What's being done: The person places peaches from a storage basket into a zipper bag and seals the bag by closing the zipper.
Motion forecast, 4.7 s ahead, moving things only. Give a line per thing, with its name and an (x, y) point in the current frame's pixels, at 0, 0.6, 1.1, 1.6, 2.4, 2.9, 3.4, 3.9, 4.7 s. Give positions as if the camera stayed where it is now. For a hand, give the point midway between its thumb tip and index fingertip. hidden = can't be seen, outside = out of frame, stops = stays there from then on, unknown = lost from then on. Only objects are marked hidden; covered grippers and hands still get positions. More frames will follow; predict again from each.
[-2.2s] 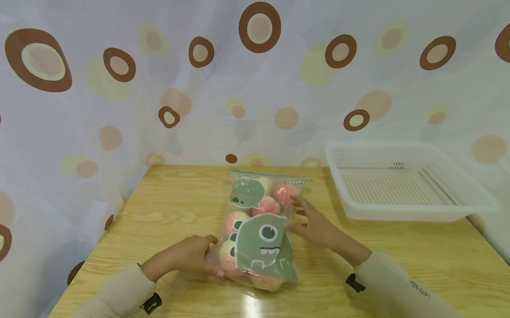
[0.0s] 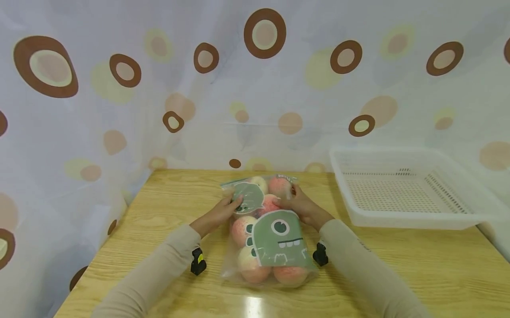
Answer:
left hand: (249, 193) (239, 189) (240, 184) (235, 193) (241, 253) (241, 279) (228, 275) unknown
right hand: (287, 190) (293, 189) (297, 181) (298, 191) (311, 210) (323, 248) (339, 269) (320, 207) (312, 182)

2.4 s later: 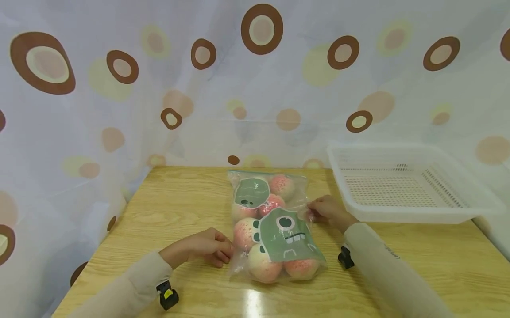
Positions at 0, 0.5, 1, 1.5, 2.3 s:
left hand: (240, 248) (239, 274) (226, 269) unknown
right hand: (309, 206) (320, 243) (336, 263) (317, 202) (310, 178)

